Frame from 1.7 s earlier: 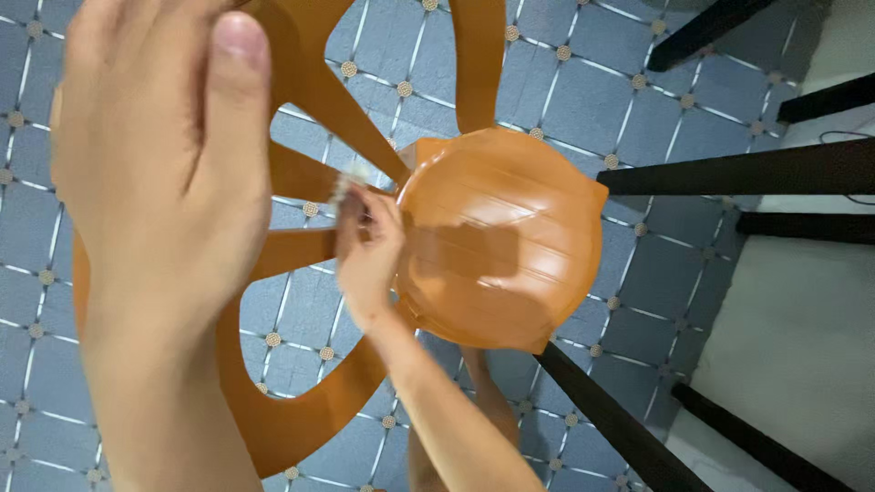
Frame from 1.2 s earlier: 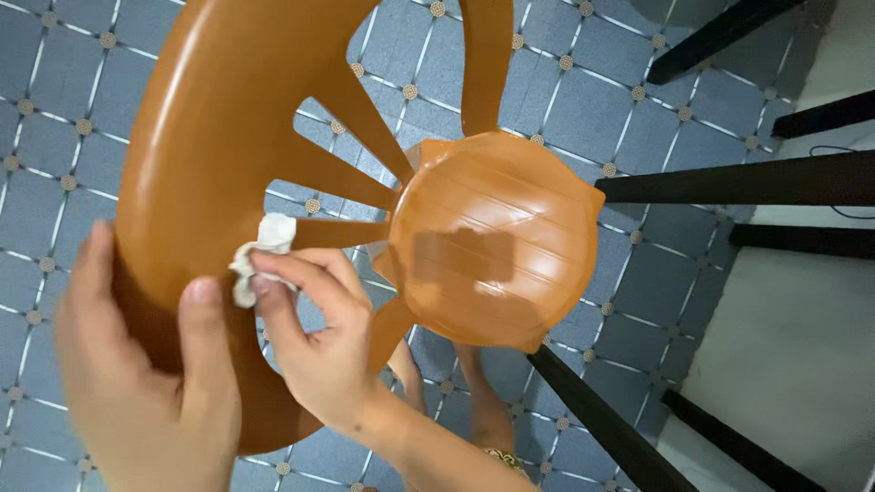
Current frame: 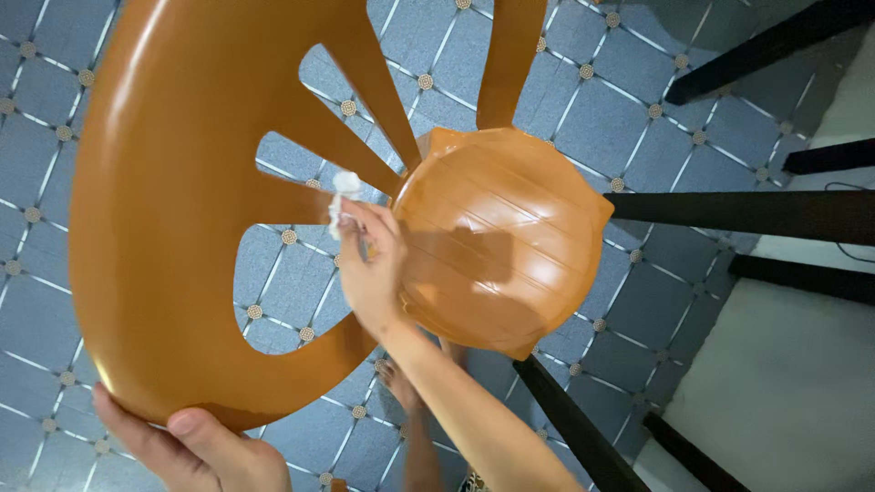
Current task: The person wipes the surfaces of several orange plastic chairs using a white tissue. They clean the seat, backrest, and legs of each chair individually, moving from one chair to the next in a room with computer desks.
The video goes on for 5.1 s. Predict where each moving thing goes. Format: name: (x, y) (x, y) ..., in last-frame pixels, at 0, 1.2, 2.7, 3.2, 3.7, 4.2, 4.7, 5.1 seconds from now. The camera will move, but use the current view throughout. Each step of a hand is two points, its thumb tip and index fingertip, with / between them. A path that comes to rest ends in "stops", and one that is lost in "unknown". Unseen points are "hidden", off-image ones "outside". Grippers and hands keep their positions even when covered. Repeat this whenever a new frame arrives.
crumpled white tissue: (343, 200) (306, 384) (391, 439) outside (457, 259) (596, 162) (790, 101) outside
orange plastic chair: (440, 235) (452, 247) (398, 330) (328, 340) (502, 226) (637, 90) (830, 12) outside
left hand: (173, 417)/(91, 394) (194, 437)/(122, 391) outside (123, 468)/(114, 437) (349, 236)/(361, 219) (484, 171)/(489, 165) (673, 101)/(663, 119) outside
right hand: (348, 221)/(344, 207) (326, 412)/(314, 401) (396, 437)/(389, 424) outside (493, 292)/(457, 249) (605, 204)/(605, 157) (782, 143)/(789, 98) outside

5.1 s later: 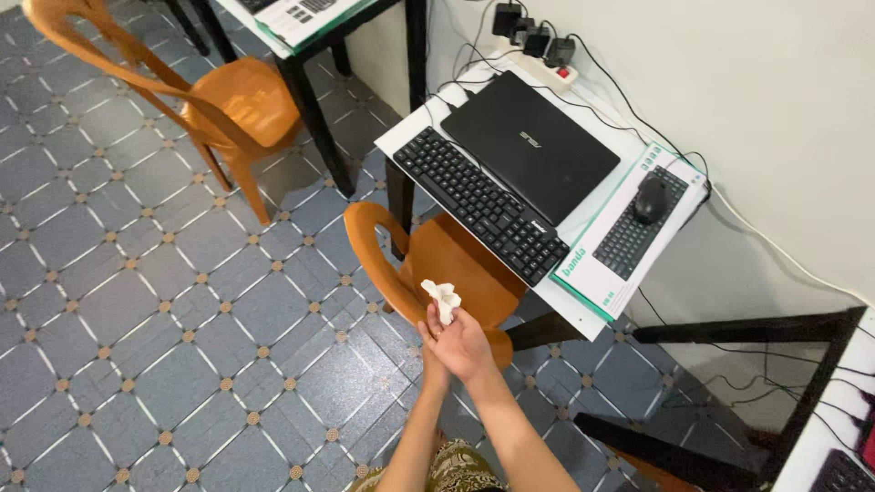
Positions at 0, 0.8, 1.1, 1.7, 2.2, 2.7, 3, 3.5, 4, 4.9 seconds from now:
crumpled white tissue: (442, 298) (476, 221) (489, 221) (459, 209) (433, 189) (375, 201) (364, 219) (380, 294) (390, 455) (176, 478)
orange plastic chair: (431, 271) (460, 203) (484, 198) (577, 287) (577, 287) (577, 287) (577, 287) hidden hidden hidden
orange plastic chair: (221, 109) (221, 109) (221, 109) (221, 109) (221, 109) (221, 109) (317, 194) (367, 275) (395, 430) (321, 485)
left hand: (437, 326)/(440, 312) (453, 220)/(464, 226) (454, 205)/(454, 199) (443, 204)/(435, 187) (423, 186)/(432, 186) (342, 201)/(344, 196) (318, 226)/(301, 235) (325, 342)/(320, 349) outside outside
right hand: (455, 309)/(442, 298) (485, 230)/(477, 219) (495, 231)/(491, 222) (465, 219)/(457, 210) (441, 199)/(432, 192) (385, 199)/(374, 195) (378, 219)/(369, 215) (393, 296)/(385, 292) (405, 452)/(395, 449) (210, 475)/(193, 486)

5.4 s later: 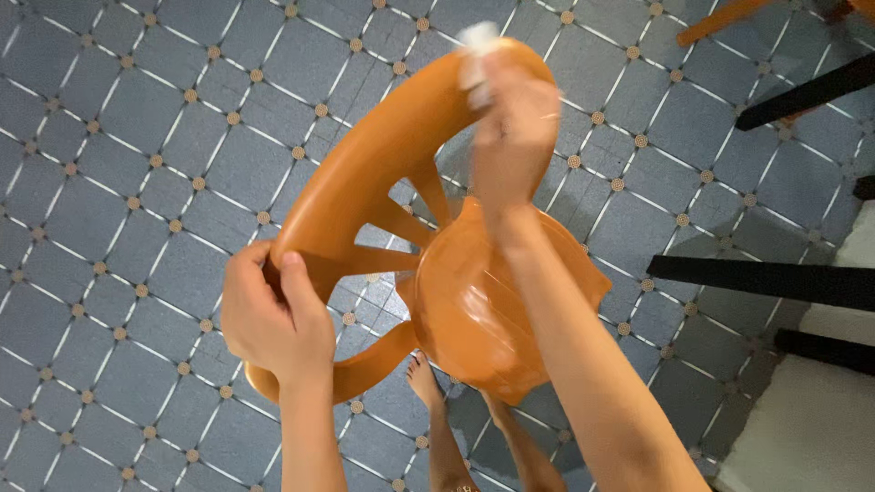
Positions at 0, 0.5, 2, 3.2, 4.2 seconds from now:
crumpled white tissue: (477, 57) (515, 71) (367, 384) (424, 316) (427, 297)
orange plastic chair: (444, 280) (457, 268) (446, 304) (468, 269) (468, 269)
left hand: (291, 254)/(277, 247) (290, 241)/(262, 232) (245, 350)/(273, 324) (418, 365)/(412, 346) (460, 379)/(419, 358)
right hand: (466, 108)/(454, 91) (506, 108)/(508, 78) (380, 405)/(361, 395) (431, 325)/(427, 319) (422, 316)/(426, 303)

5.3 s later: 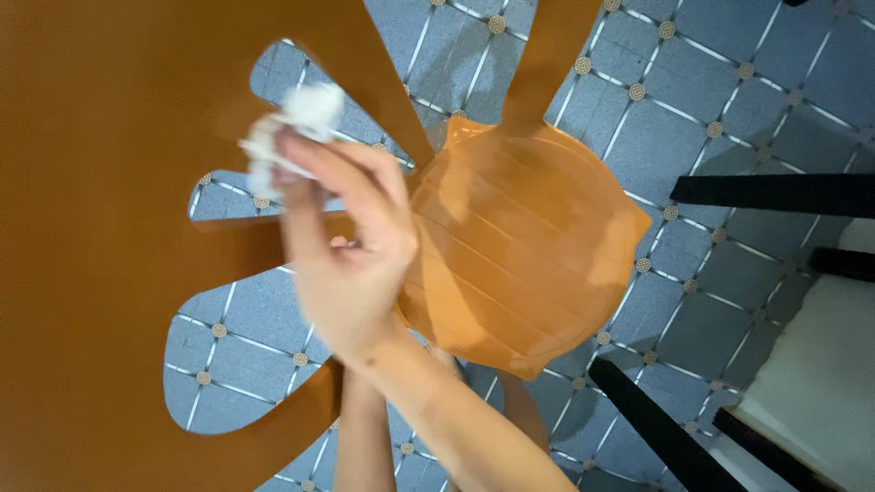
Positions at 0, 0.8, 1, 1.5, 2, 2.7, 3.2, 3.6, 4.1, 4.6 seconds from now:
crumpled white tissue: (290, 134) (412, 173) (396, 144) (420, 66) (438, 135) (476, 135) (453, 187) (421, 223) (428, 222) (475, 261)
orange plastic chair: (458, 239) (459, 221) (457, 225) (464, 228) (469, 220) (481, 220) (473, 209) (471, 221) stops
left hand: (342, 243)/(353, 224) (325, 232)/(338, 227) (325, 232)/(339, 238) (339, 229)/(349, 225) (333, 230)/(344, 223) (339, 210)/(348, 204) (320, 213)/(333, 215) (352, 232)/(342, 218) (459, 338)/(409, 345) (468, 324)/(410, 333)
right hand: (293, 177)/(293, 153) (410, 176)/(410, 171) (395, 155)/(399, 146) (406, 97)/(414, 81) (441, 136)/(442, 127) (483, 155)/(472, 142) (482, 187)/(462, 187) (437, 244)/(421, 229) (450, 250)/(434, 233) (493, 283)/(481, 269)

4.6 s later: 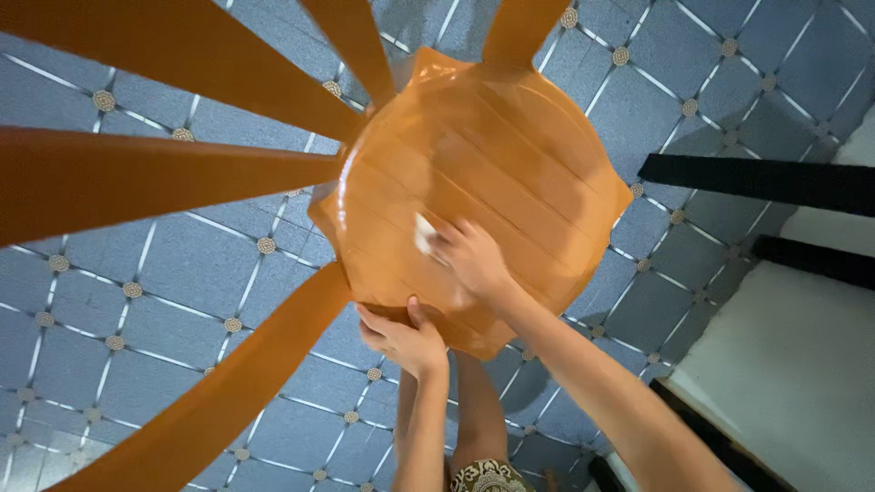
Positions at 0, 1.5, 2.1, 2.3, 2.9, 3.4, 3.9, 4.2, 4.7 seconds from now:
crumpled white tissue: (424, 234) (446, 274) (382, 183) (493, 253) (466, 183) (446, 130) (424, 127) (542, 198) (519, 162)
left hand: (413, 298)/(352, 306) (431, 296)/(400, 271) (468, 320)/(411, 254) (468, 324)/(417, 248) (476, 279)/(423, 220) (464, 281)/(423, 221) (431, 256)/(429, 206) (422, 267)/(428, 206) (432, 272)/(425, 207)
right hand: (441, 256)/(430, 242) (468, 300)/(454, 286) (413, 214)/(401, 202) (506, 270)/(488, 255) (478, 209)/(464, 195) (469, 159)/(460, 147) (453, 151)/(445, 140) (547, 216)/(534, 195) (534, 186)/(519, 168)

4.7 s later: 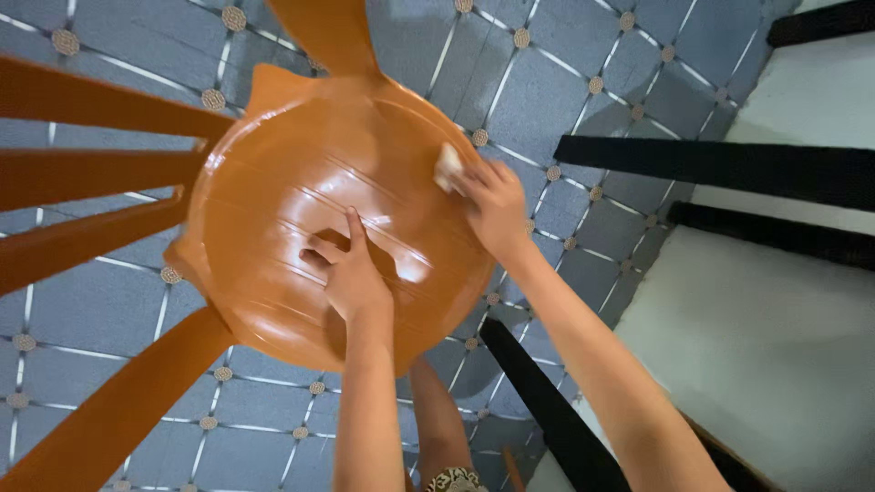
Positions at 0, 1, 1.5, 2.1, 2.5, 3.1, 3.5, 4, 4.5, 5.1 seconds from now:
crumpled white tissue: (447, 167) (497, 232) (363, 358) (297, 7) (166, 29) outside (212, 51) (142, 176) (195, 394) outside
left hand: (359, 282)/(349, 212) (388, 307)/(329, 248) (302, 466)/(249, 437) (317, 306)/(252, 232) (321, 300)/(260, 227) (322, 303)/(267, 229) (311, 293)/(275, 237) (309, 303)/(276, 262) (255, 454)/(241, 427) outside
right hand: (464, 193)/(446, 175) (500, 253)/(490, 244) (371, 364)/(368, 357) (312, 42)/(292, 11) (217, 81)/(174, 37) (289, 51)/(265, 24) (237, 111)/(213, 63) (163, 209)/(140, 197) (225, 416)/(211, 405) outside

